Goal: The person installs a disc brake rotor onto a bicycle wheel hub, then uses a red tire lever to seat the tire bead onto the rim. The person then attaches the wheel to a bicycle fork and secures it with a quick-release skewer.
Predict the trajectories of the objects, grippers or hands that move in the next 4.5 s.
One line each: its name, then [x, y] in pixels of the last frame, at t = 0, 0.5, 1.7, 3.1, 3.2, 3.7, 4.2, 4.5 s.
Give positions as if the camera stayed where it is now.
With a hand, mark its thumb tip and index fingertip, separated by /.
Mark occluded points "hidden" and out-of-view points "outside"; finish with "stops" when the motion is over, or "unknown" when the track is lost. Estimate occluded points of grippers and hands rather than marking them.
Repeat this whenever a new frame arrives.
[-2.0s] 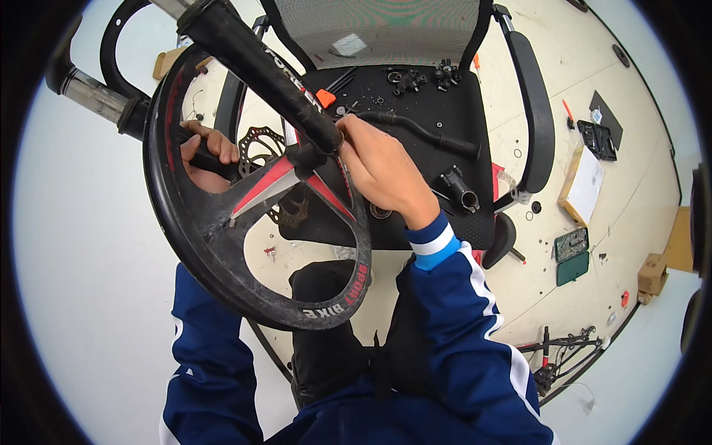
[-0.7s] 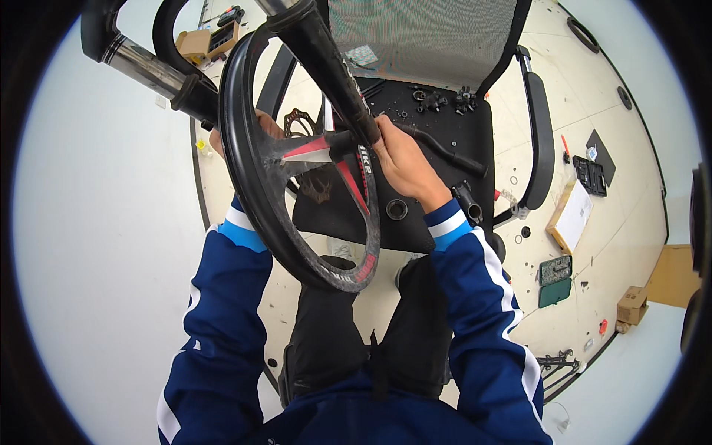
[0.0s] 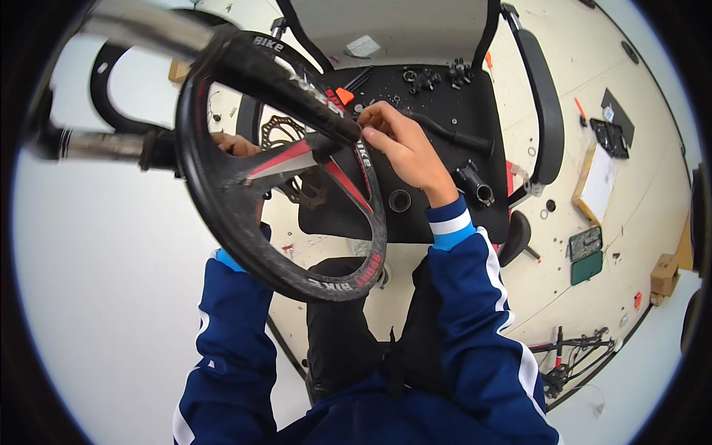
black bicycle suspension fork: [273, 80] [196, 115] [210, 80] [226, 79] [226, 81] [226, 80] [223, 82] [219, 87]
black and red three-spoke wheel with brake rotor: [303, 158] [286, 164] [285, 170] [295, 166] [295, 167] [296, 170] stops
small metal axle nut: hidden [334, 129] [340, 138] [342, 136] [341, 137] [341, 141] [340, 145] [336, 141]
left hand: [210, 148]/[214, 146] [170, 172]/[197, 162] [191, 130]/[203, 134] [198, 140]/[207, 137] [198, 140]/[207, 137] [194, 140]/[208, 136] [191, 143]/[207, 138] [193, 147]/[205, 143]
right hand: [364, 133]/[363, 127] [343, 135]/[337, 125] [339, 142]/[336, 133] [348, 145]/[348, 131] [347, 143]/[348, 131] [345, 137]/[350, 140] [347, 152]/[343, 139] [340, 147]/[344, 138]

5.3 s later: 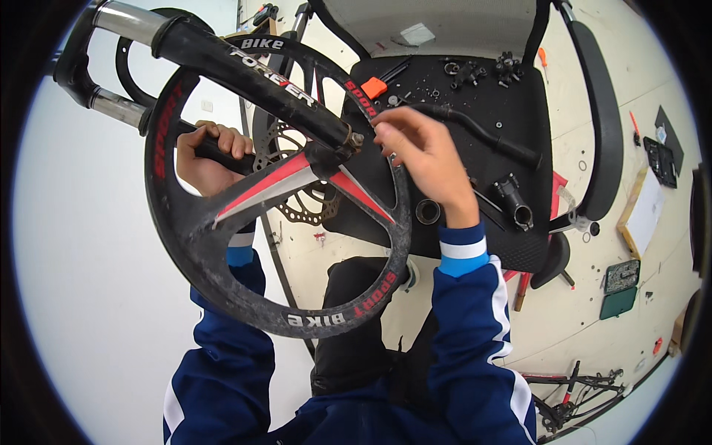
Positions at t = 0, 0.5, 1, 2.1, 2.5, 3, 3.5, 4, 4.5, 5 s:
black bicycle suspension fork: [239, 70] [254, 67] [242, 84] [228, 96] [224, 96] [227, 94] [236, 86] [240, 81] [223, 94] [214, 101]
small metal axle nut: [378, 138] [418, 147] [419, 155] [398, 157] [384, 158] hidden hidden hidden hidden hidden
left hand: [197, 131]/[210, 138] [201, 132]/[216, 142] [204, 150]/[215, 151] [201, 160]/[213, 156] [200, 155]/[214, 152] [201, 160]/[212, 156] [203, 158]/[215, 151] [199, 152]/[216, 145] [197, 161]/[210, 155] [194, 159]/[206, 151]
right hand: [383, 130]/[382, 128] [421, 131]/[419, 134] [420, 156]/[421, 149] [354, 151]/[360, 145] [355, 153]/[357, 141] [345, 139]/[359, 146] [360, 136]/[364, 135] [367, 148]/[369, 139] [361, 148]/[362, 135] [347, 130]/[358, 134]

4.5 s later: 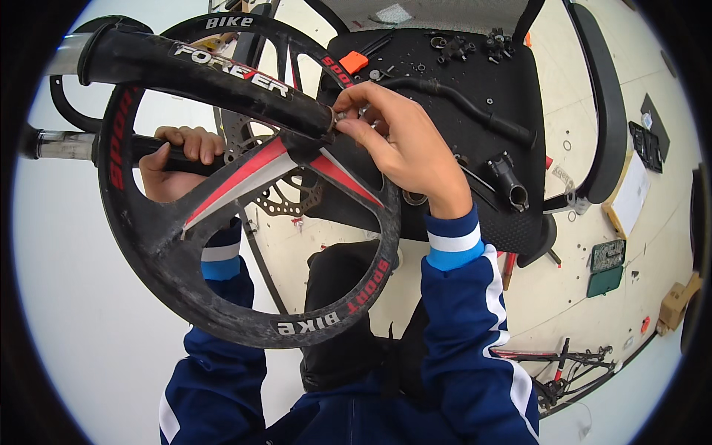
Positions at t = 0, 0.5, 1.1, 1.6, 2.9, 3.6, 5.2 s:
black bicycle suspension fork: [189, 72] [179, 82] [181, 68] [167, 101] [166, 140] [210, 218] [206, 144]
black and red three-spoke wheel with brake rotor: [289, 154] [282, 144] [282, 141] [280, 145] [279, 146] [270, 135] [260, 130]
left hand: [161, 152]/[176, 144] [159, 149]/[171, 139] [161, 137]/[172, 133] [150, 166]/[176, 152] [149, 184]/[176, 141] [170, 231]/[182, 186] [166, 162]/[178, 130]
right hand: [346, 126]/[347, 111] [330, 105]/[342, 110] [348, 108]/[348, 105] [334, 112]/[336, 102] [313, 110]/[327, 106] [324, 119]/[316, 97] [247, 175]/[263, 101]

